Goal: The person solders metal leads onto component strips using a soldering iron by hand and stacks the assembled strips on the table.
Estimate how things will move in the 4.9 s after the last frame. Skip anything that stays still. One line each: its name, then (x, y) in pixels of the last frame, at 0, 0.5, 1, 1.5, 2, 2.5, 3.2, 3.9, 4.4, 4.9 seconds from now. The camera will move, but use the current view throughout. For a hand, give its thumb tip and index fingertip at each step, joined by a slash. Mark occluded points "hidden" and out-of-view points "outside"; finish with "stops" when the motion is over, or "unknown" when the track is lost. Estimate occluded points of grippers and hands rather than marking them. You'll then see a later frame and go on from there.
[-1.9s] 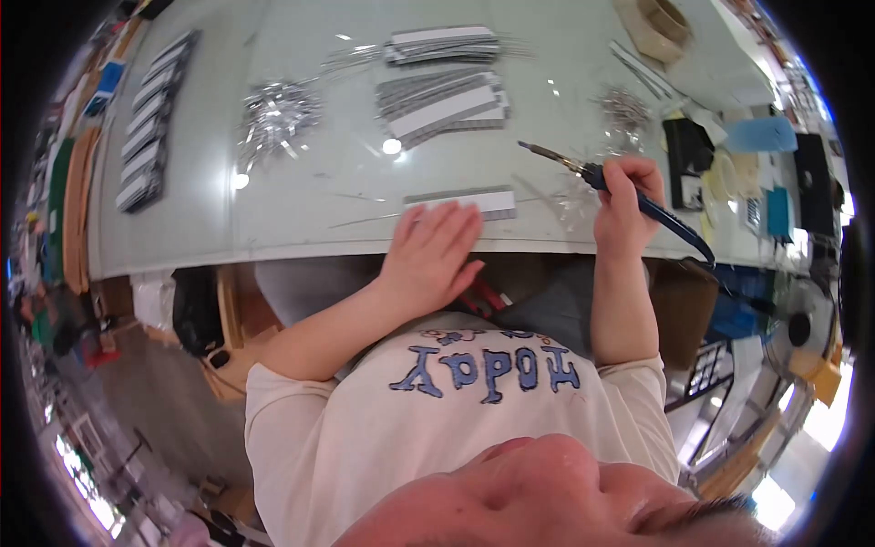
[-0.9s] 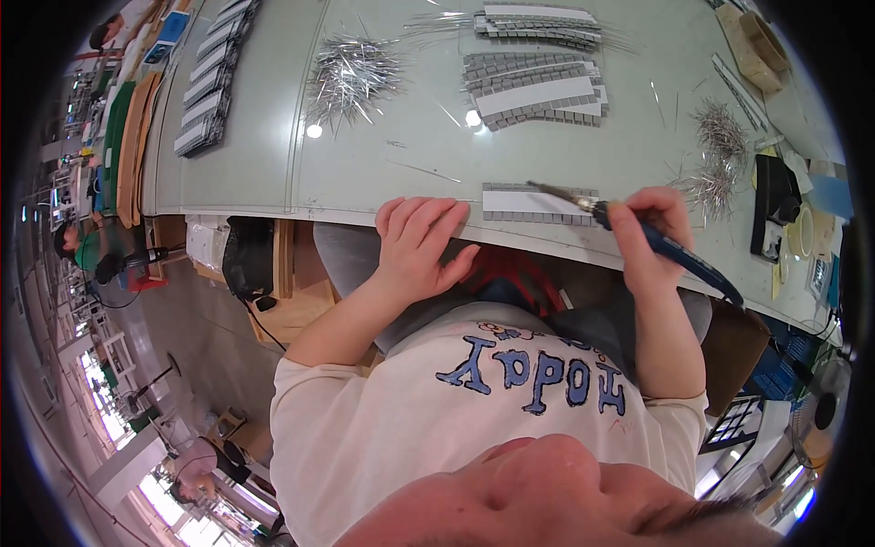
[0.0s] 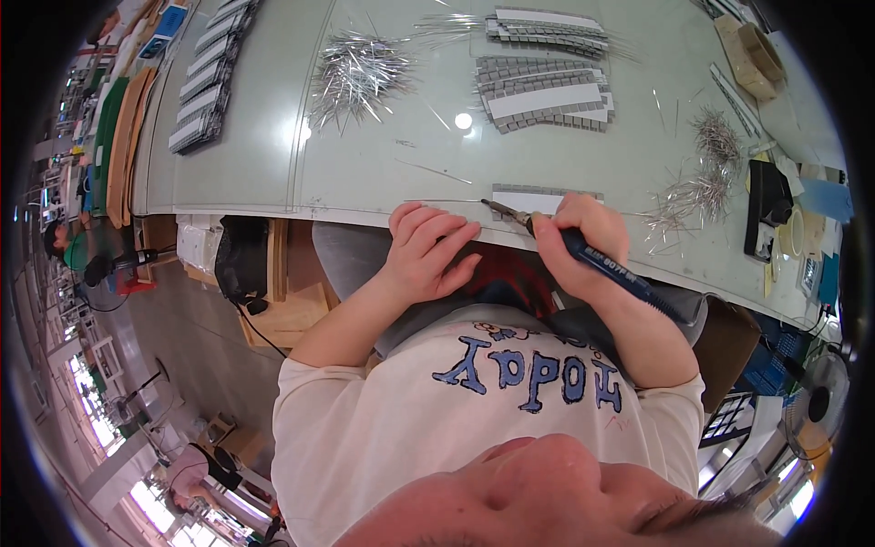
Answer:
soldering iron with dark blue handle: (555, 235) (603, 191) (704, 196) (753, 203) (740, 194) (728, 186) (588, 227) (584, 248) stops
grey and white component strip: (547, 204) (547, 204) (536, 227) (558, 18) (548, 18) stops
grey and white component strip: (544, 100) (544, 100) (544, 100) (544, 100) (554, 93) (576, 150) (569, 209) stops
thin metal lead: (436, 171) (436, 171) (436, 171) hidden hidden hidden (448, 201) (486, 218) stops
left hand: (472, 255)/(475, 229) (497, 261)/(503, 240) (515, 249)/(539, 220) (546, 24)/(553, 7) (545, 118)/(557, 72) (558, 169)/(578, 132) (475, 257)/(465, 206) (494, 271)/(489, 224) stops
right hand: (541, 214)/(563, 220) (608, 168)/(619, 183) (719, 178)/(720, 194) (773, 205)/(767, 219) (759, 190)/(756, 202) (747, 179)/(746, 193) (581, 222)/(609, 226) (575, 240)/(598, 244) stops

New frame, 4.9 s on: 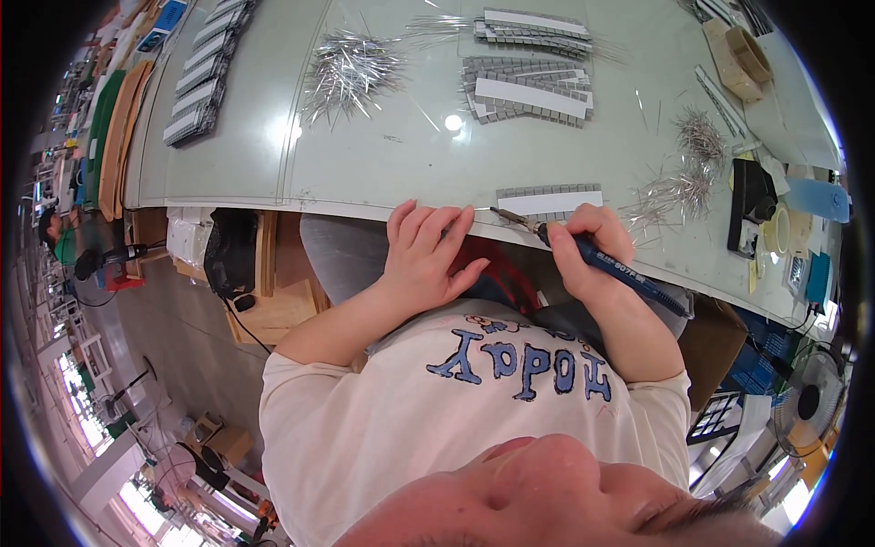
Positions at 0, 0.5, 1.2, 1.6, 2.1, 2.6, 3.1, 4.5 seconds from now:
soldering iron with dark blue handle: (559, 239) (567, 246) (709, 219) (714, 226) (668, 232) (654, 231) (649, 233) (703, 200)
grey and white component strip: (548, 202) (548, 202) (526, 191) (516, 189) (534, 190) (538, 186) (541, 186) (541, 21)
thin metal lead: (472, 208) (456, 206) (437, 179) (439, 177) (442, 181) (441, 188) (444, 186) hidden
left hand: (479, 261)/(472, 214) (482, 280)/(490, 252) (580, 262)/(594, 214) (597, 245)/(619, 204) (554, 248)/(559, 197) (552, 261)/(564, 194) (555, 257)/(567, 194) (535, 42)/(541, 21)
right hand: (549, 228)/(572, 233) (551, 223)/(570, 230) (724, 210)/(723, 220) (730, 218)/(729, 228) (671, 213)/(680, 224) (654, 215)/(664, 227) (646, 216)/(658, 231) (721, 195)/(721, 206)

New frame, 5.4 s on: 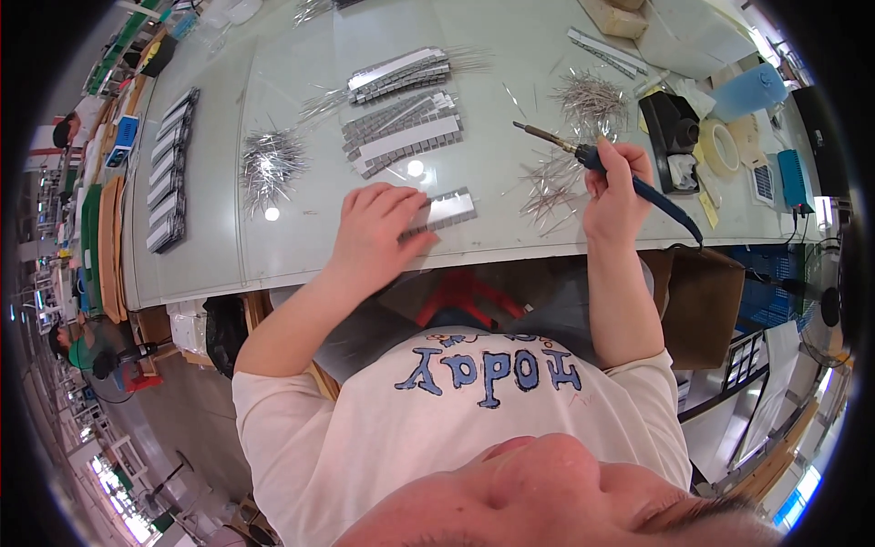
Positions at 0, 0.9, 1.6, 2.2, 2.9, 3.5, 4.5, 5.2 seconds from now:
soldering iron with dark blue handle: (593, 159) (552, 207) (545, 211) (557, 192) (509, 182) (459, 220) (446, 240) (443, 239)
left hand: (427, 234)/(424, 196) (457, 270)/(447, 220) (455, 267)/(447, 215) (449, 267)/(443, 219) (336, 206)/(306, 172) (400, 288)/(371, 237) (403, 282)/(381, 238) (401, 281)/(382, 238)
right hand: (604, 142)/(610, 154) (546, 192)/(563, 198) (536, 196)/(553, 203) (556, 172)/(568, 181) (506, 168)/(521, 172) (454, 213)/(472, 211) (435, 232)/(451, 230) (431, 230)/(451, 230)

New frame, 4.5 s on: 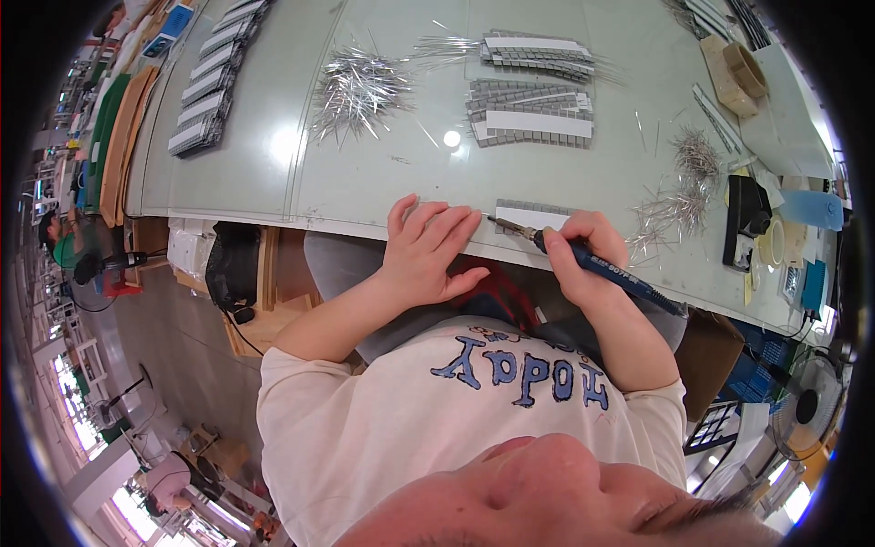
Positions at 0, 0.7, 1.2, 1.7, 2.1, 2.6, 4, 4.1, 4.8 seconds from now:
soldering iron with dark blue handle: (555, 245) (553, 243) (609, 209) (710, 224) (718, 223) (702, 211) (567, 243) (563, 246) (554, 247)
grey and white component strip: (544, 220) (544, 220) (549, 222) (528, 221) (546, 48) stops
grey and white component strip: (539, 123) (539, 123) (539, 123) (539, 123) (539, 123) (537, 120) (542, 222) stops
left hand: (482, 269)/(476, 216) (480, 267)/(477, 216) (522, 276)/(533, 231) (507, 221)/(530, 201) (544, 68)/(548, 47) (522, 138)/(533, 107) (470, 275)/(461, 221) (471, 276)/(462, 223) (484, 274)/(472, 218)
right hand: (546, 233)/(564, 236) (544, 229)/(564, 236) (618, 189)/(626, 202) (729, 219)/(726, 228) (736, 220)/(733, 229) (721, 205)/(719, 216) (564, 237)/(584, 240) (560, 241)/(580, 243) (546, 240)/(567, 242)

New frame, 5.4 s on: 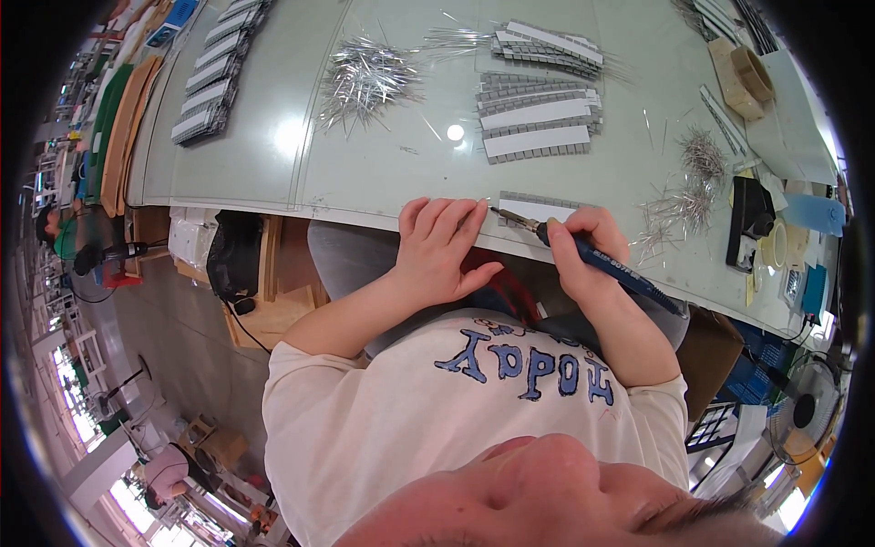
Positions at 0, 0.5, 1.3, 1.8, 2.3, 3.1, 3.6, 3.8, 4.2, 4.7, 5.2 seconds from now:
soldering iron with dark blue handle: (556, 238) (604, 205) (704, 236) (661, 258) (661, 253) (659, 250) (677, 239) (671, 232) (678, 232) (718, 235) (712, 226)
grey and white component strip: (548, 213) (548, 213) (571, 213) (555, 212) (553, 211) (557, 210) (560, 209) (559, 210) (545, 244) (576, 47) (570, 44)
left hand: (493, 265)/(485, 206) (504, 280)/(509, 249) (586, 239)/(606, 218) (566, 277)/(583, 228) (565, 275)/(581, 227) unknown
right hand: (549, 226)/(568, 233) (611, 186)/(620, 199) (715, 225)/(716, 236) (659, 243)/(669, 254) (658, 238)/(667, 249) (659, 235)/(669, 248) (687, 225)/(689, 235) (680, 218)/(684, 229) (687, 220)/(692, 230) (735, 232)/(734, 243) (728, 219)/(727, 231)

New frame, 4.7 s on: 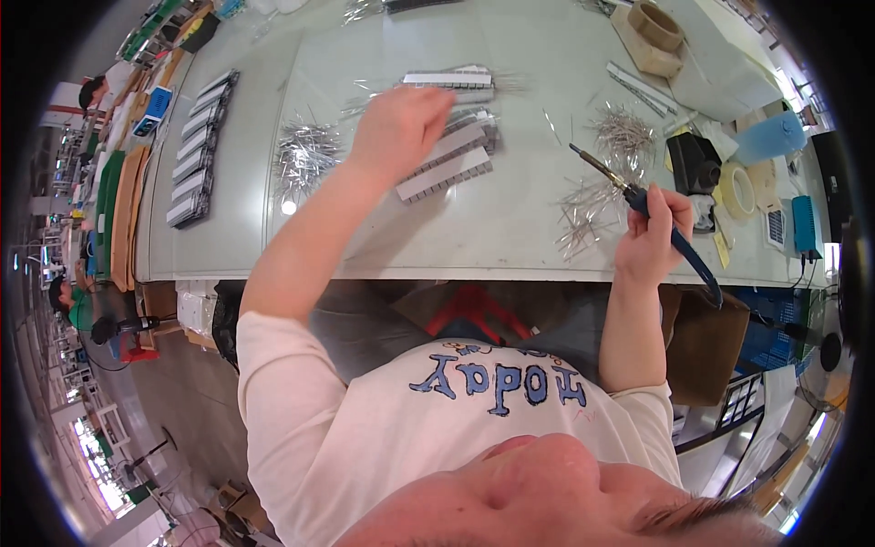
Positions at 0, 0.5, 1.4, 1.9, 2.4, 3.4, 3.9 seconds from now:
soldering iron with dark blue handle: (638, 200) (629, 193) (628, 189) stops
left hand: (444, 116)/(453, 101) (468, 99)/(461, 53) (488, 98)/(475, 61) (480, 98)/(474, 65) (451, 95)/(452, 64) (449, 95)/(463, 62) (451, 95)/(465, 61)
right hand: (656, 188)/(660, 200) (643, 179)/(648, 192) (640, 174)/(645, 190) stops

